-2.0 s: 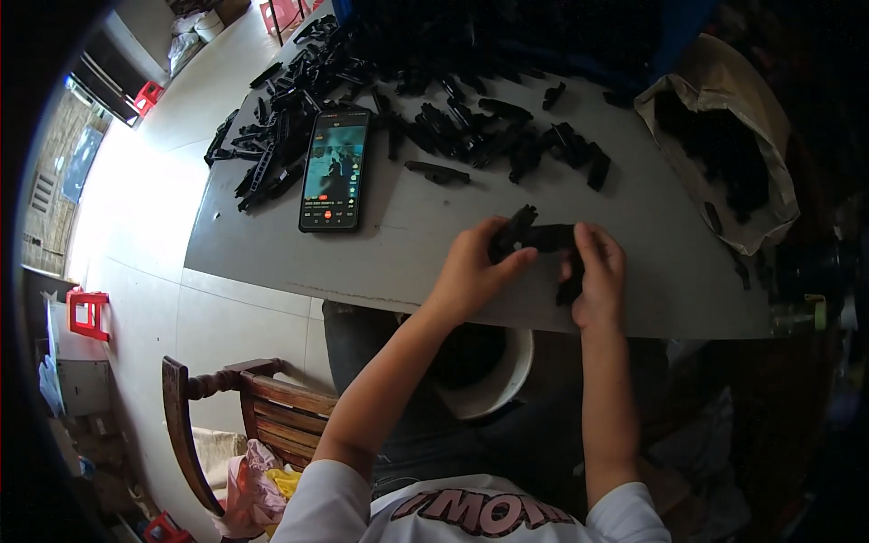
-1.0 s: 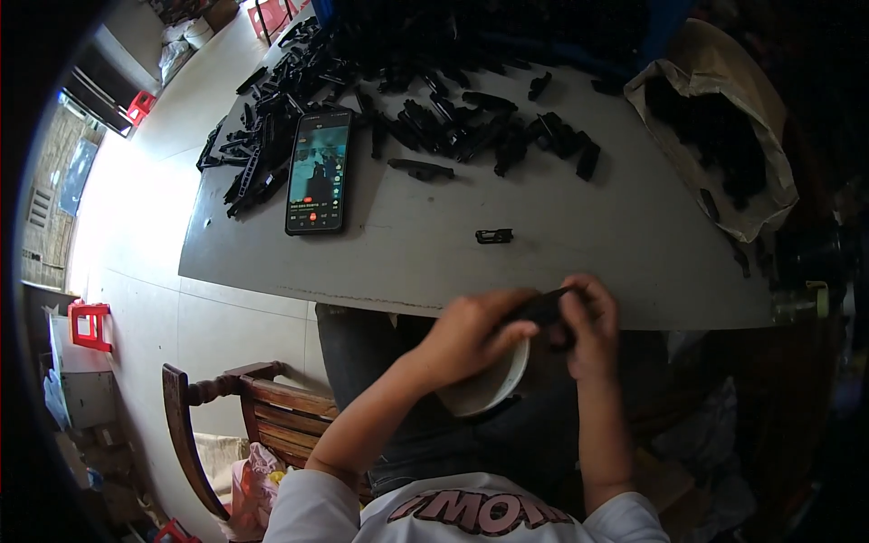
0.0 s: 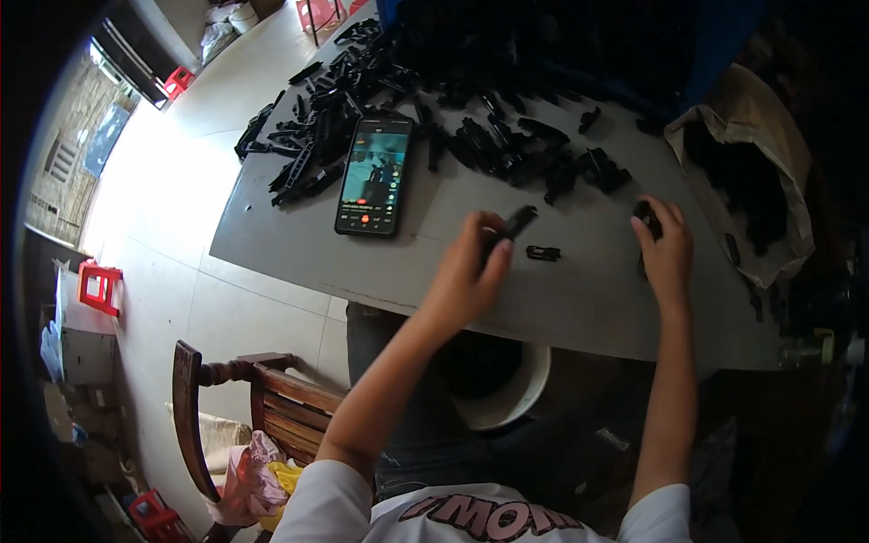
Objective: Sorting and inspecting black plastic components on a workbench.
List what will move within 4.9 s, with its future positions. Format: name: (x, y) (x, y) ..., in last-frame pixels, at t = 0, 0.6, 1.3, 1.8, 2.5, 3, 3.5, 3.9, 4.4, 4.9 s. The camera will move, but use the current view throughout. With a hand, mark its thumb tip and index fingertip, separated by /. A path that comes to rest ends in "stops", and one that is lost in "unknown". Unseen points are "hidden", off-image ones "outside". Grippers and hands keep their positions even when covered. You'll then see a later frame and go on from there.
long black plastic piece: (509, 231) (526, 285) hidden hidden hidden hidden hidden hidden hidden hidden
short black plastic clip: (648, 220) (570, 323) hidden hidden hidden hidden hidden hidden hidden hidden
small black plastic clip: (543, 252) (543, 252) (543, 252) (677, 280) hidden hidden hidden hidden hidden hidden
long black plastic piece: hidden hidden hidden hidden hidden hidden (504, 239) (504, 239) (516, 260) (574, 326)
short black plastic clip: hidden hidden hidden hidden hidden (619, 239) (611, 246) (611, 246) (628, 276) (583, 351)
long black plastic piece: hidden hidden hidden hidden (572, 242) (570, 280) stops
left hand: (508, 247)/(495, 224) (531, 303)/(522, 268) (492, 369)/(499, 334) (474, 211)/(471, 167) (537, 225)/(542, 180) (527, 253)/(535, 220) (569, 356)/(566, 308) (562, 329)/(559, 292) (508, 277)/(505, 250) (568, 370)/(561, 325)
right hand: (639, 225)/(641, 202) (569, 332)/(574, 315) (517, 369)/(520, 328) (673, 282)/(687, 267) (590, 226)/(594, 186) (615, 255)/(624, 226) (573, 338)/(594, 304) (620, 315)/(618, 298) (633, 282)/(638, 266) (581, 357)/(598, 340)

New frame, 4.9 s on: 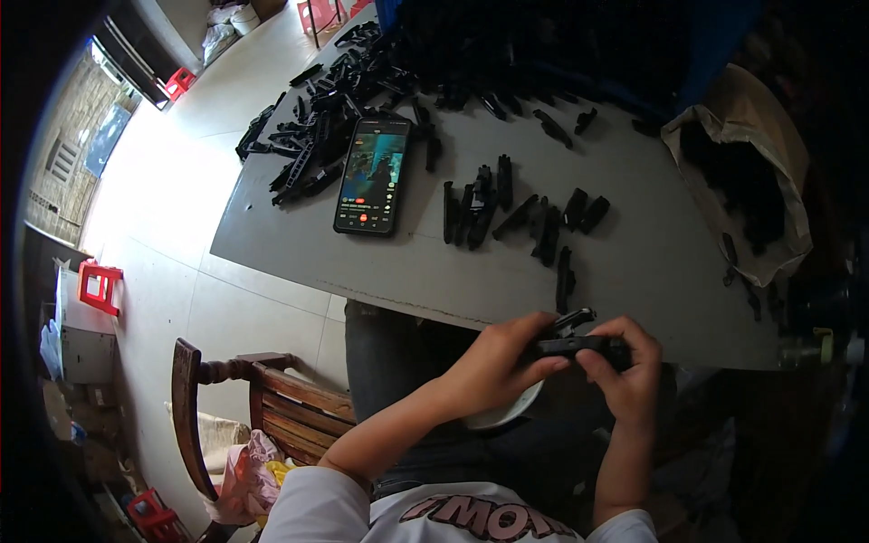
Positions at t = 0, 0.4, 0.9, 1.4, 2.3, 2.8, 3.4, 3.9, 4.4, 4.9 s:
long black plastic piece: (568, 323) (566, 346) hidden hidden hidden hidden hidden hidden hidden hidden
long black plastic piece: (563, 278) (563, 278) (564, 272) (552, 308) (552, 303) (549, 330) (542, 343) (542, 347) (547, 356) hidden
short black plastic clip: (593, 214) (593, 214) (591, 215) (597, 286) (577, 321) (574, 345) (555, 352) (555, 355) (560, 364) hidden
left hand: (563, 368)/(556, 323) (557, 379)/(565, 338) (560, 287)/(551, 278) (560, 305)/(568, 301) (554, 331)/(548, 291) (549, 357)/(551, 315) (543, 369)/(550, 317) (542, 373)/(549, 323) (542, 384)/(548, 341) (494, 297)/(518, 270)
right hand: (575, 354)/(592, 338) (577, 359)/(581, 332) (608, 223)/(603, 202) (584, 308)/(589, 287) (578, 323)/(570, 317) (556, 348)/(574, 320) (547, 363)/(562, 316) (545, 365)/(561, 319) (549, 371)/(555, 334) (593, 253)/(588, 223)

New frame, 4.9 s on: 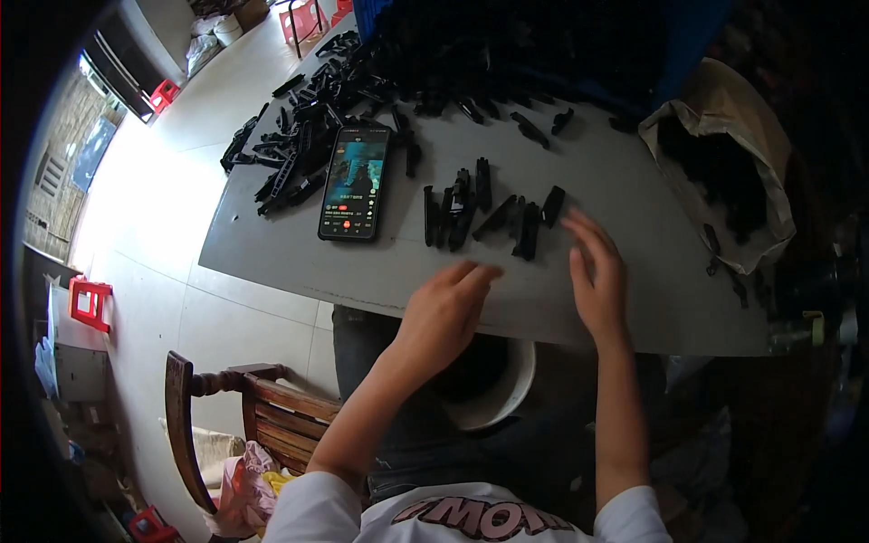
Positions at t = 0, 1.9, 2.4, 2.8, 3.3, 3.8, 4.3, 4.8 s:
short black plastic clip: (553, 205) (550, 396) hidden hidden hidden hidden hidden hidden
long black plastic piece: (494, 217) (530, 399) hidden hidden hidden hidden hidden hidden
left hand: (477, 298)/(499, 270) (545, 405)/(539, 387) (510, 440)/(512, 402) (495, 423)/(495, 385) (513, 362)/(509, 352) (531, 298)/(528, 287) (572, 237)/(570, 224) (570, 231)/(569, 219)
right hand: (573, 250)/(568, 221) (556, 399)/(559, 384) (514, 426)/(524, 403) (497, 404)/(494, 398) (546, 395)/(546, 391) (528, 396)/(528, 384) (575, 338)/(578, 333) (632, 138)/(633, 120)

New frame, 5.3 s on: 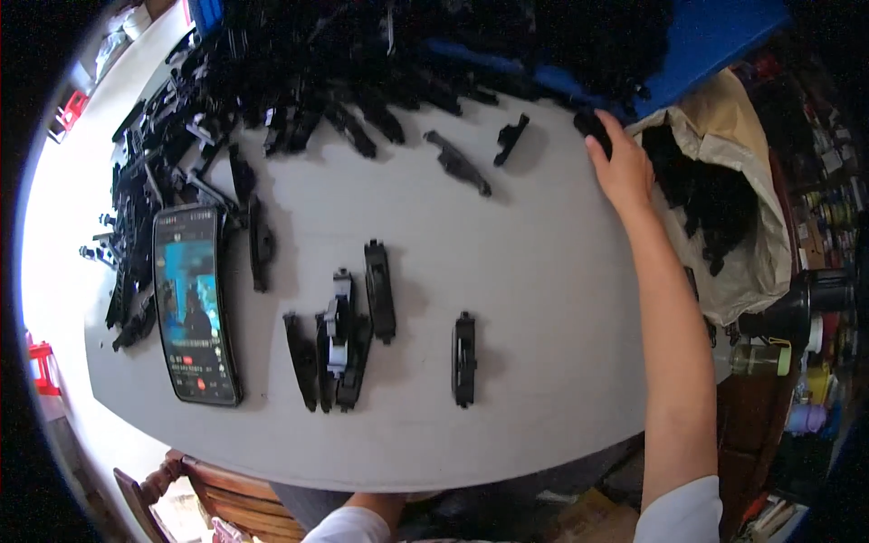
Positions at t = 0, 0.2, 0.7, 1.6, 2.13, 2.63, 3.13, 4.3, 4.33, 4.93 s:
long black plastic piece: (464, 358) (464, 358) (464, 358) (464, 358) (464, 358) (464, 358) (464, 358) (516, 452) (516, 452) (458, 490)
short black plastic clip: (592, 129) (586, 150) (515, 357) (507, 387) (507, 387) (507, 387) (507, 387) (536, 480) (535, 483) (483, 485)
short black plastic clip: hidden hidden (515, 356) (498, 518) (478, 505) (473, 507) hidden hidden hidden hidden
left hand: (486, 287)/(483, 267) (466, 354)/(464, 334) (432, 460)/(427, 441) (459, 530)/(456, 502) (458, 518)/(444, 483) (464, 524)/(458, 480) (432, 518)/(427, 497) (522, 492)/(526, 437) (521, 493)/(526, 437) (466, 500)/(469, 455)
right hand: (588, 138)/(598, 110) (584, 159)/(592, 132) (533, 363)/(528, 337) (505, 515)/(502, 502) (479, 518)/(484, 491) (467, 528)/(479, 493) (449, 518)/(447, 490) (536, 484)/(551, 465) (540, 484)/(557, 463) (487, 506)/(492, 487)

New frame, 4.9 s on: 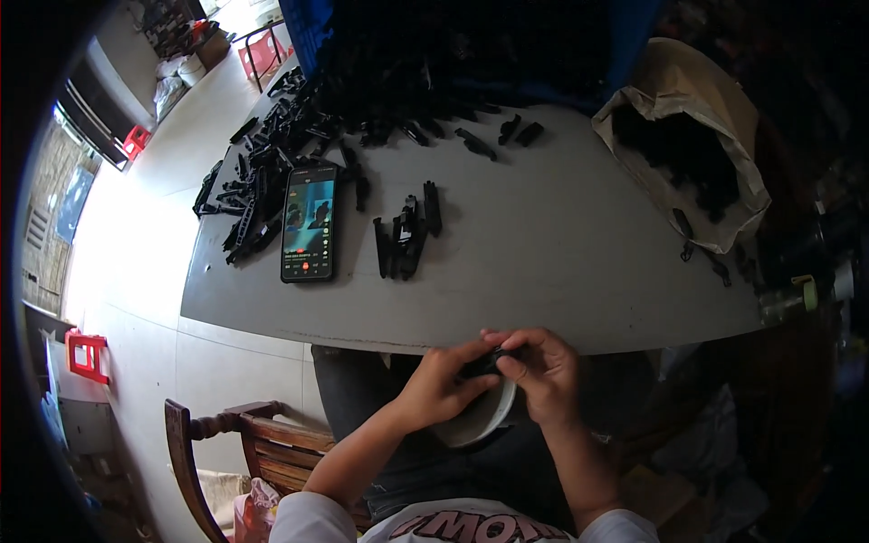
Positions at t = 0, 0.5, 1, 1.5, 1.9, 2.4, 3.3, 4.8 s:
short black plastic clip: (508, 129) (508, 129) (509, 199) (504, 252) (504, 252) (504, 252) (504, 252) hidden
short black plastic clip: (528, 133) (525, 134) (543, 186) (560, 248) (571, 300) (509, 321) hidden hidden
long black plastic piece: (407, 223) (407, 223) (406, 220) (432, 209) (473, 288) (497, 298) hidden hidden
left hand: (492, 387)/(494, 346) (416, 276)/(407, 230) (412, 266)/(405, 237) (426, 234)/(416, 212) (479, 299)/(475, 276) (496, 322)/(501, 300) (442, 399)/(443, 350) (404, 45)/(377, 35)
right hand: (502, 364)/(504, 341) (528, 158)/(531, 133) (527, 223)/(511, 193) (539, 294)/(541, 259) (548, 298)/(568, 285) (503, 333)/(507, 307) (485, 376)/(494, 335) (540, 45)/(562, 41)

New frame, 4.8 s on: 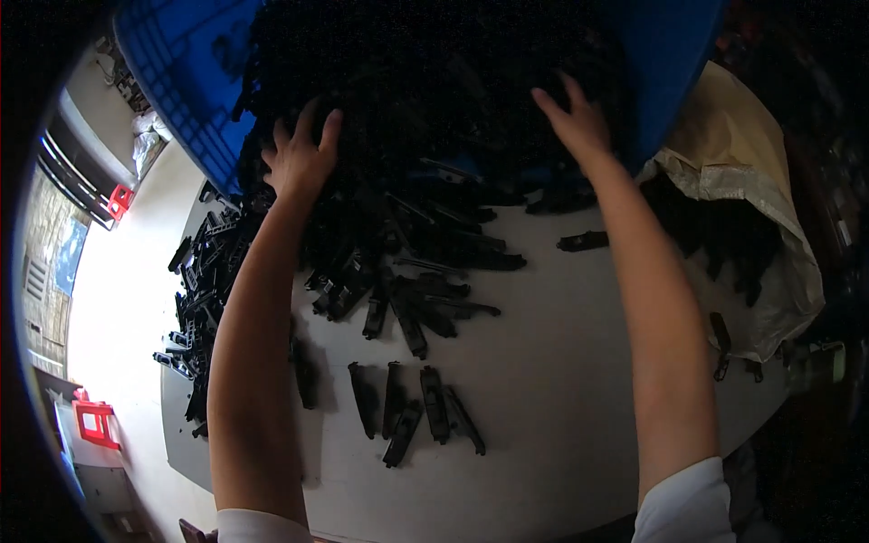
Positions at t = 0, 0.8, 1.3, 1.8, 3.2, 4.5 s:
heap of black plastic parts: (434, 115) (454, 163) (449, 218) (435, 299) stops
handful of black plastic clips: hidden hidden hidden hidden (727, 236) (621, 319)
left hand: (337, 116)/(305, 104) (426, 124)/(405, 113) (440, 161)/(408, 125) (417, 284)/(404, 232) (627, 486)/(653, 455) (607, 493)/(623, 480)
right hand: (533, 88)/(561, 74) (484, 135)/(517, 112) (472, 177)/(493, 162) (484, 285)/(486, 244) (737, 234)/(748, 225) (595, 342)/(611, 309)

